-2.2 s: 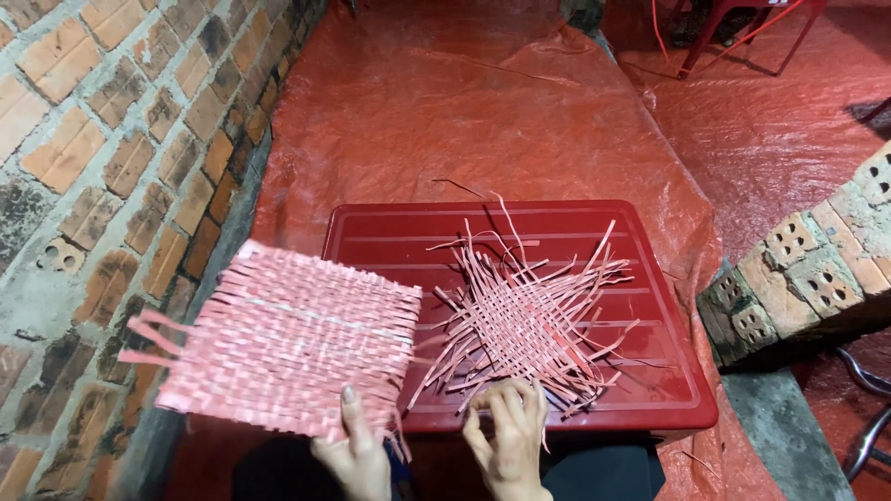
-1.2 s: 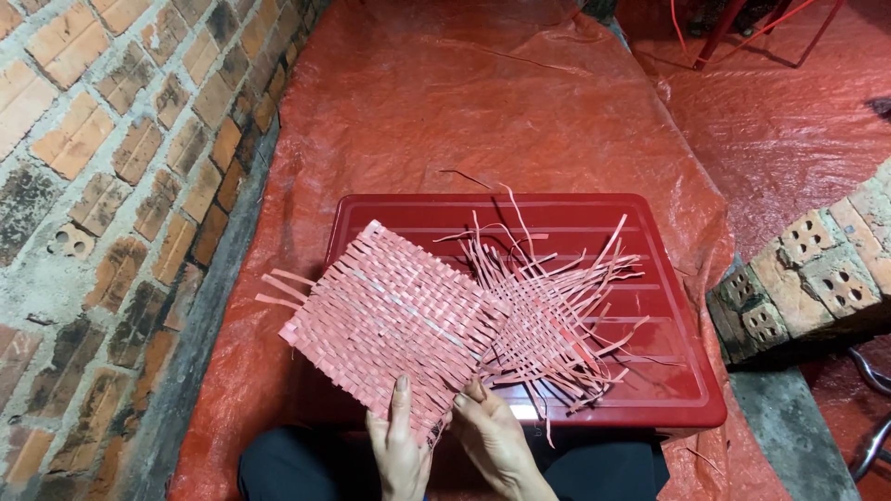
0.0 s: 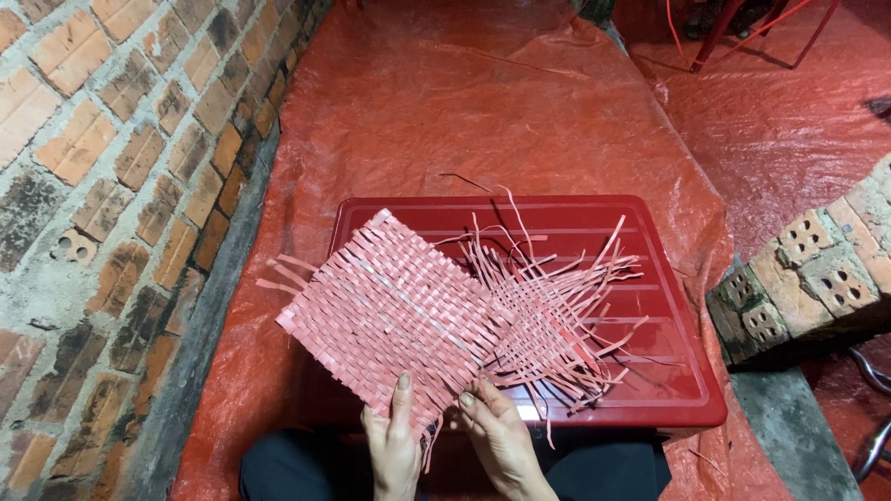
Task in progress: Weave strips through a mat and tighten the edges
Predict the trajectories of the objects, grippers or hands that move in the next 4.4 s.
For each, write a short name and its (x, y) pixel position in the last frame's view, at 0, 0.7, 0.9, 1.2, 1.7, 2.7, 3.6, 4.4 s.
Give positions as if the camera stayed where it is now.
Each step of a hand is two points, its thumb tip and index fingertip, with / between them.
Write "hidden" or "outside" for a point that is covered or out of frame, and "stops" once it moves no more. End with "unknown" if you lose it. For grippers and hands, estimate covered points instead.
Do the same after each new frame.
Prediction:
pink woven mat with a white stripe: (395, 321) (414, 327) (420, 325) (405, 324) (399, 320) (394, 317) (377, 321) (381, 317)
left hand: (403, 379)/(393, 418) (410, 384)/(400, 378) (408, 387)/(389, 397) (411, 389)/(402, 434) (432, 401)/(420, 386) (426, 395)/(418, 385) (390, 384)/(389, 394) (393, 387)/(385, 375)
right hand: (461, 398)/(466, 386) (467, 401)/(481, 405) (482, 404)/(482, 413) (462, 403)/(473, 400) (465, 392)/(468, 374) (456, 392)/(457, 382) (462, 402)/(456, 392) (458, 391)/(460, 370)

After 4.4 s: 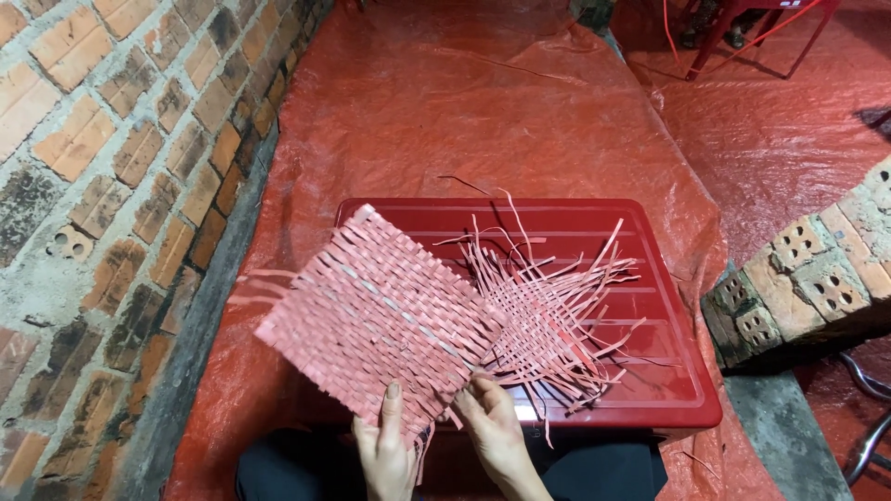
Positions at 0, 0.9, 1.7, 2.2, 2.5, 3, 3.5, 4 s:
left hand: (391, 389)/(383, 377) (396, 391)/(396, 417) (394, 396)/(403, 416) (396, 407)/(389, 423) (385, 400)/(380, 407) (399, 409)/(397, 426) (402, 415)/(396, 398) (364, 401)/(350, 387)
right hand: (456, 394)/(458, 373) (483, 376)/(474, 383) (535, 363)/(520, 340) (472, 382)/(480, 372) (478, 384)/(480, 392) (480, 375)/(480, 362) (472, 377)/(473, 370) (487, 378)/(485, 376)

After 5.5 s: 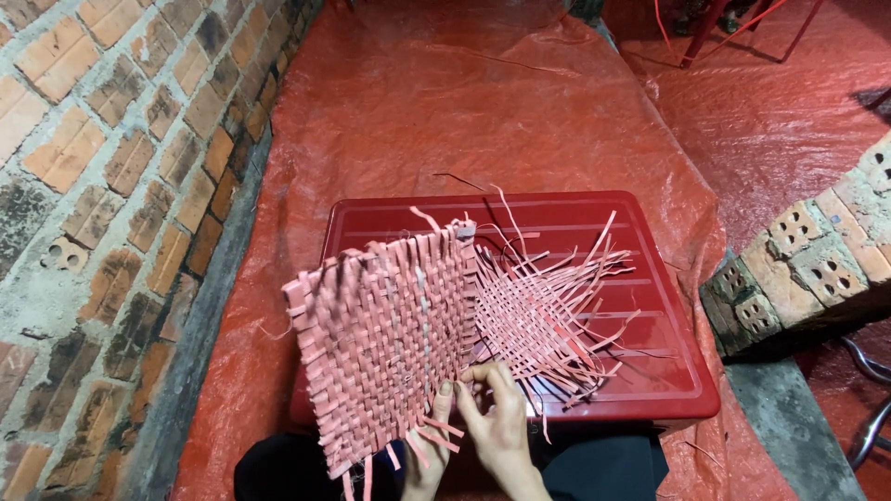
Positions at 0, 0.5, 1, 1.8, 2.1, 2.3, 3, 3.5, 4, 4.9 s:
pink woven mat with a white stripe: (388, 342) (377, 332) (396, 331) (370, 332) (379, 339) (393, 349) (411, 318) (414, 319) (423, 325) (378, 333)
right hand: (460, 388)/(463, 384) (456, 393)/(461, 395) (461, 402)/(472, 408) (452, 396)/(461, 389) (457, 389)/(462, 375) (457, 391)/(460, 384) (478, 388)/(460, 380) (471, 398)/(461, 387) (475, 409)/(473, 368) (474, 391)/(479, 385)

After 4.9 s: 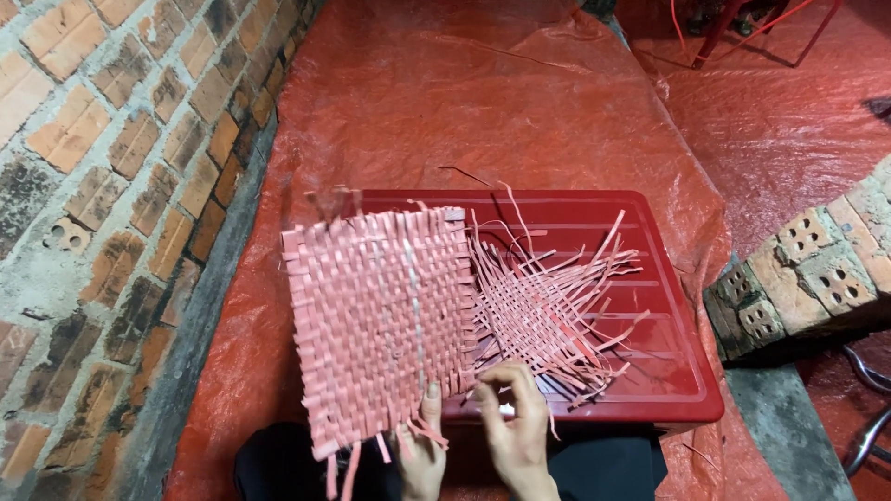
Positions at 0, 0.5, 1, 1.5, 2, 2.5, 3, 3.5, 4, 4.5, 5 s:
pink woven mat with a white stripe: (383, 324) (389, 322) (415, 329) (414, 341) (415, 315) (426, 304) (451, 314) (523, 302) (520, 308) (513, 314) (510, 316)
left hand: (423, 422)/(426, 388) (425, 411)/(422, 384) (442, 410)/(430, 388) (449, 389)/(409, 409) (435, 404)/(419, 400) (433, 387)/(422, 399) (429, 421)/(451, 400) (460, 400)/(451, 392) (473, 393)/(469, 392) (485, 405)/(475, 414) (489, 408)/(480, 417)
right hand: (481, 387)/(485, 380) (457, 396)/(464, 407) (456, 396)/(462, 397) (464, 390)/(464, 381) (457, 399)/(467, 403) (459, 398)/(467, 400) (500, 370)/(520, 368) (518, 357)/(528, 379) (506, 373)/(515, 427) (520, 364)/(542, 392) (523, 360)/(545, 361)

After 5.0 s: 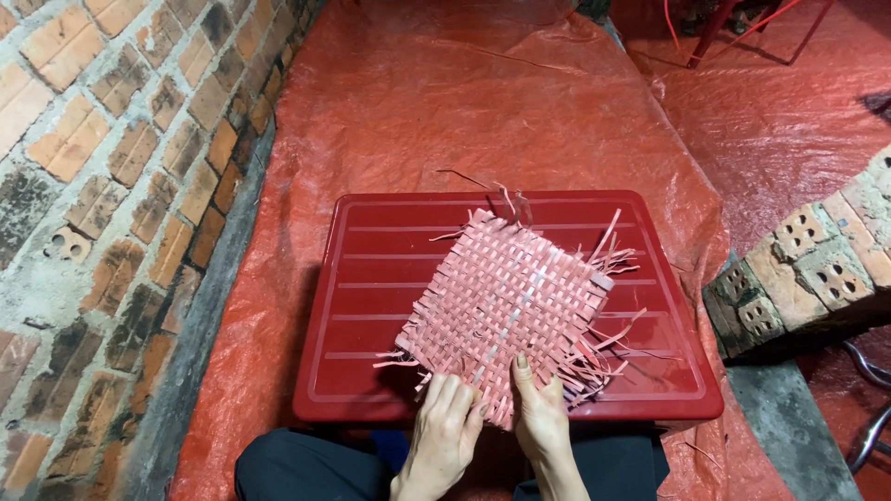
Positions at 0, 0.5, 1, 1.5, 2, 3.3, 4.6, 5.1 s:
pink woven mat with a white stripe: (504, 312) (499, 312) (521, 305) (532, 293) (522, 302) (402, 322) (356, 359) (331, 375)
left hand: (483, 402)/(474, 412) (482, 406)/(477, 410) (492, 408)/(488, 410) (482, 403)/(483, 405) (487, 405)/(456, 377) (380, 397)/(379, 365) (429, 388)/(399, 358) (428, 397)/(394, 385)
right hand: (517, 355)/(540, 357) (515, 353)/(511, 339) (530, 355)/(542, 386) (537, 348)/(547, 397) (528, 354)/(514, 355) (491, 378)/(497, 360) (476, 385)/(467, 374) (451, 401)/(451, 380)

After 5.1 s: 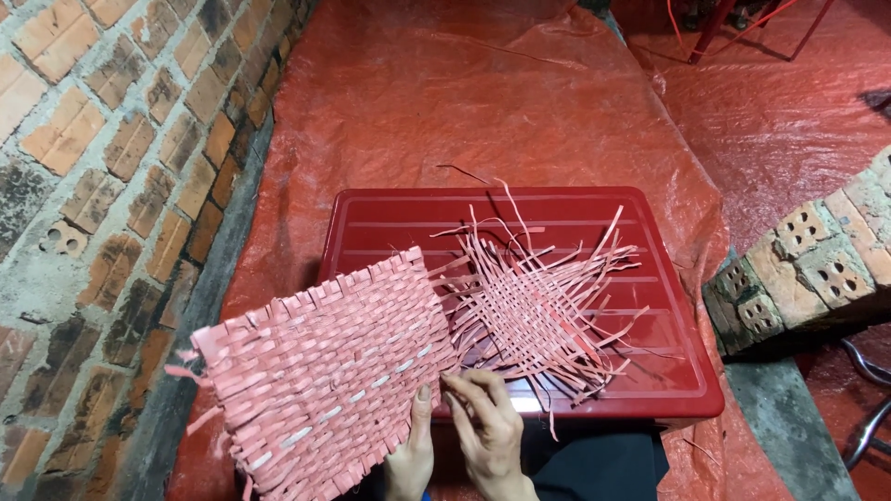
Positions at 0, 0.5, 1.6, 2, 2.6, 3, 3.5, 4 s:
pink woven mat with a white stripe: (331, 372) (330, 373) (357, 355) (361, 353) (371, 347) (369, 349) (363, 353) (359, 349)
left hand: (428, 393)/(394, 382) (430, 396)/(385, 372) (424, 392)/(426, 381) (426, 399)/(442, 428) (428, 389)/(436, 422) (431, 389)/(409, 451) (428, 390)/(410, 453) (415, 392)/(402, 377)
right hand: (451, 398)/(451, 376) (451, 394)/(462, 366) (473, 377)/(474, 365) (474, 376)/(480, 376) (469, 371)/(479, 375) (464, 379)/(478, 377) (474, 386)/(507, 354) (444, 398)/(452, 391)

